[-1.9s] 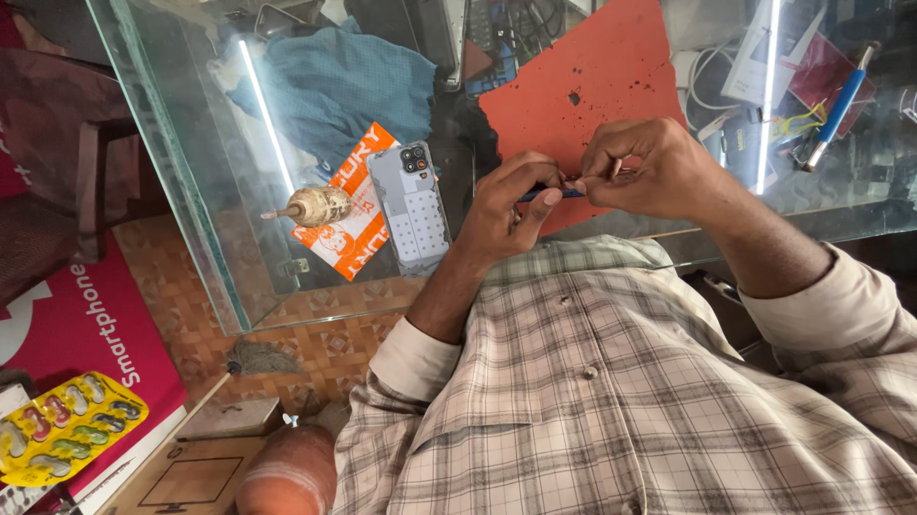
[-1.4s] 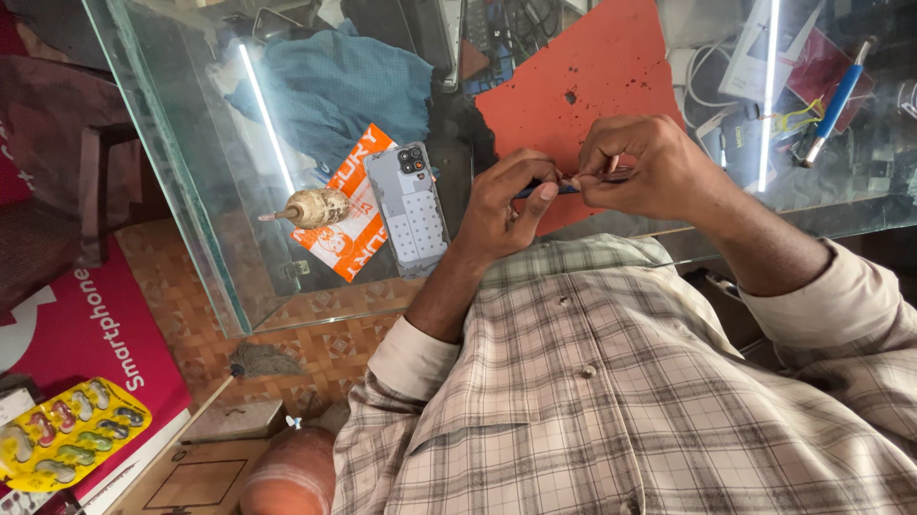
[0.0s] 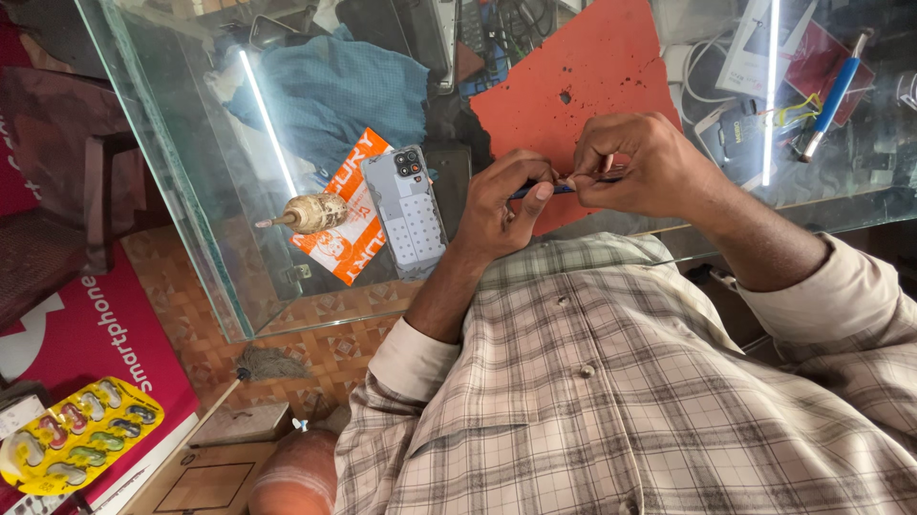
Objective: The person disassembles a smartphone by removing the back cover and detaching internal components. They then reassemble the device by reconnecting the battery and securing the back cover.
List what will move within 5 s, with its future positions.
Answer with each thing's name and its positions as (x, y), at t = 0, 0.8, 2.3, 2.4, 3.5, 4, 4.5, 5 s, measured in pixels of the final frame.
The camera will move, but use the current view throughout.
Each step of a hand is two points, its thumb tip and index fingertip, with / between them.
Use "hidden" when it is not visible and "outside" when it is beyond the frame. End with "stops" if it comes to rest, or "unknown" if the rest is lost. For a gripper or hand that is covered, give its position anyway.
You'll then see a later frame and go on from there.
blue smartphone with exposed back: (565, 185) (565, 184) (573, 184) (575, 188) (576, 172) (563, 182) (541, 169) (560, 149)
left hand: (553, 184)/(548, 185) (555, 179)/(551, 181) (550, 187)/(548, 159) (550, 191)/(547, 164) (531, 175)/(520, 124) (531, 152)/(519, 109) (483, 146)/(468, 105) (525, 173)/(508, 112)
right hand: (581, 185)/(597, 182) (582, 184)/(593, 180) (617, 191)/(609, 167) (620, 195)/(612, 168) (608, 202)/(608, 181) (606, 207)/(593, 178) (614, 208)/(605, 167) (638, 186)/(611, 155)

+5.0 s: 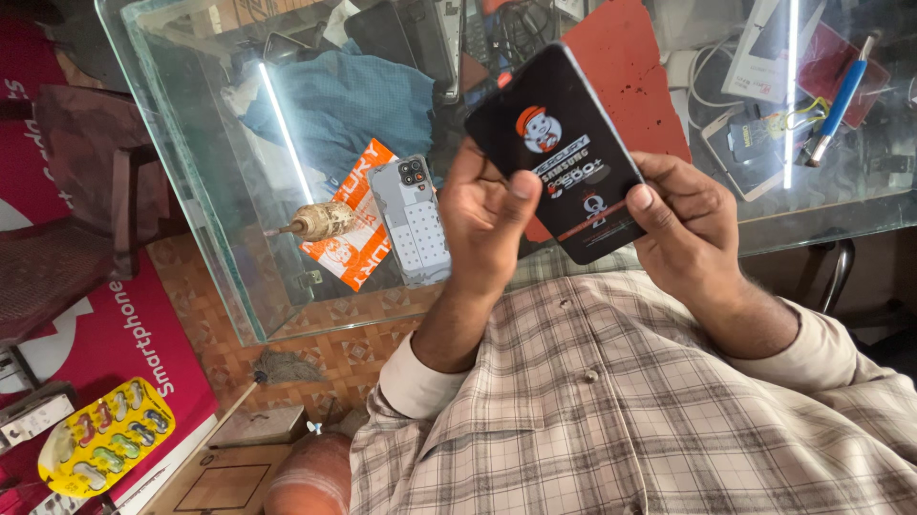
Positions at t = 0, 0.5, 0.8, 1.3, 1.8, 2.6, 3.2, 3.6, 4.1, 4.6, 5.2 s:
blue smartphone with exposed back: (562, 154) (555, 148) (554, 152) (519, 193) (507, 202) (539, 210) (545, 206) (529, 201) (569, 145) (565, 155) (570, 167)
left hand: (527, 179)/(510, 119) (532, 166)/(525, 126) (513, 164)/(518, 130) (503, 204)/(481, 92) (427, 189)/(481, 101) (467, 231)/(553, 126) (468, 217)/(559, 125) (426, 183)/(511, 107) (481, 193)/(498, 113) (516, 162)/(499, 120) (531, 177)/(512, 124)
right hand: (641, 191)/(615, 160) (604, 227)/(602, 155) (606, 226)/(604, 159) (594, 235)/(574, 217) (572, 310)/(589, 228) (556, 301)/(561, 207) (560, 286)/(556, 189) (637, 306)/(640, 202) (620, 199)/(624, 156) (616, 211)/(609, 169) (617, 212)/(609, 181)

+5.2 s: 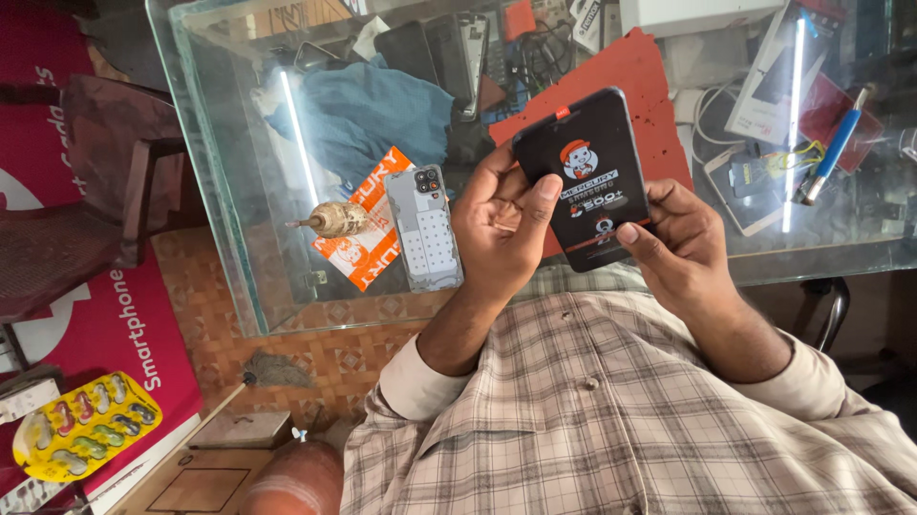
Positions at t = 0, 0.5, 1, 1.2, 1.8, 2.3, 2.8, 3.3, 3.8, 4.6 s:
blue smartphone with exposed back: (585, 180) (590, 196) (573, 232) (573, 235) (574, 239) (572, 238) (561, 220) (569, 198) (582, 187) (592, 186)
left hand: (549, 186)/(534, 136) (552, 184)/(538, 141) (564, 201)/(533, 166) (570, 207)/(536, 170) (574, 216)/(537, 177) (586, 222)/(545, 187) (535, 178)/(507, 151) (491, 187)/(505, 137) (542, 188)/(521, 131) (551, 221)/(532, 133)
right hand: (625, 227)/(619, 198) (631, 239)/(643, 207) (620, 270)/(622, 222) (616, 270)/(611, 217) (615, 273)/(613, 224) (619, 272)/(619, 218) (592, 285)/(605, 217) (606, 255)/(609, 228) (630, 247)/(619, 216) (649, 224)/(607, 210)

